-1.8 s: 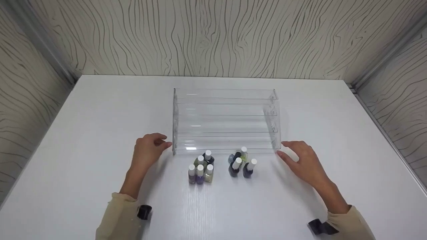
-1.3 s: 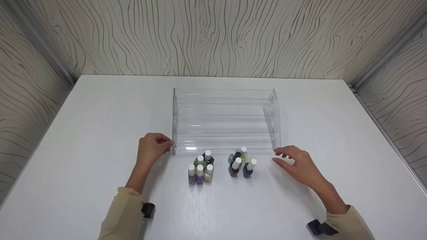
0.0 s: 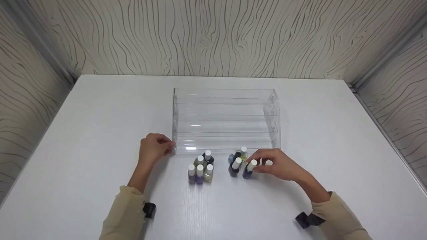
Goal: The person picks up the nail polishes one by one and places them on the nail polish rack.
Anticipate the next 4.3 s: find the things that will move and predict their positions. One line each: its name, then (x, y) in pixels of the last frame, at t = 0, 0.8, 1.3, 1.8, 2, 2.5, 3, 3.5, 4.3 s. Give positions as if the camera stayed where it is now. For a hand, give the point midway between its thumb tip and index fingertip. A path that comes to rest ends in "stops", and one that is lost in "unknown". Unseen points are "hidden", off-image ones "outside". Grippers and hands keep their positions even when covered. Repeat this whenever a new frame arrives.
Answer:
dark purple nail polish with white cap: (250, 169) (250, 169) (254, 163) (261, 137) (256, 126) (235, 107) (215, 104) (210, 104) (209, 107)
right hand: (255, 172) (256, 173) (263, 167) (268, 140) (263, 129) (240, 110) (220, 106) (214, 105) (214, 110)

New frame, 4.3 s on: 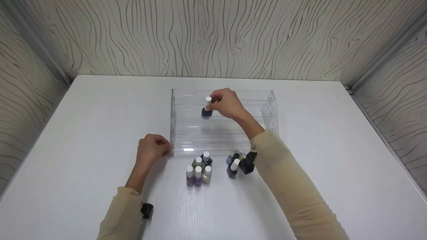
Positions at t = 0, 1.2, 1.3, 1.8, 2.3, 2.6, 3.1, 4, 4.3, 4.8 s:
right hand: (212, 111) (237, 116) (239, 119) (246, 136) (249, 150) (248, 157) (246, 159) (246, 159) (246, 159) (248, 155)

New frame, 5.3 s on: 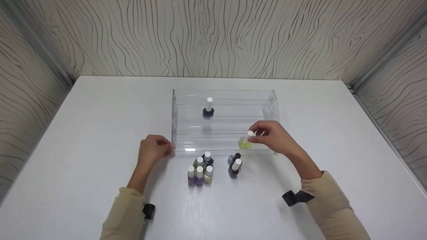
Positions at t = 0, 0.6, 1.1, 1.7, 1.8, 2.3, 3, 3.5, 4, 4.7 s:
yellow nail polish with white cap: (247, 141) (246, 118) (244, 109) (243, 109) (242, 109) stops
right hand: (253, 142) (253, 119) (251, 109) (249, 110) (249, 110) (248, 113) (248, 113) (254, 112) (258, 123) (249, 155)

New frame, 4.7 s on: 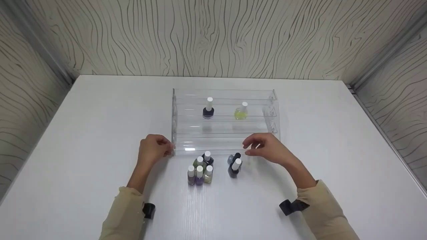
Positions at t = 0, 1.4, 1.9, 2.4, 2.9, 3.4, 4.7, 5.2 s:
blue nail polish with black cap: (233, 159) (233, 158) (236, 159) (237, 159) (238, 158) (239, 158) (259, 131) (264, 119)
right hand: (249, 155) (243, 164) (245, 164) (246, 165) (246, 165) (247, 163) (266, 134) (272, 121)

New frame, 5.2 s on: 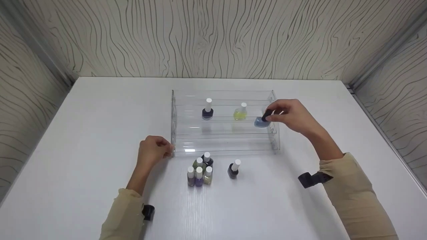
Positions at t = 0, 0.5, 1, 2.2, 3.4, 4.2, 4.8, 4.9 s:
blue nail polish with black cap: (264, 119) (268, 109) (269, 107) (269, 112) stops
right hand: (271, 121) (276, 111) (276, 109) (276, 114) (281, 113) (269, 134) (257, 151) (255, 153)

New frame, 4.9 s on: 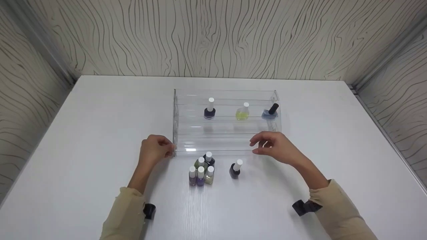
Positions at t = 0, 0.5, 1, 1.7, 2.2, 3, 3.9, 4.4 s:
black nail polish with white cap: (236, 169) (236, 169) (236, 169) (237, 169) (237, 170) (238, 162) (234, 139) (226, 132)
right hand: (257, 154) (247, 166) (242, 171) (243, 172) (243, 173) (245, 166) (240, 142) (232, 135)

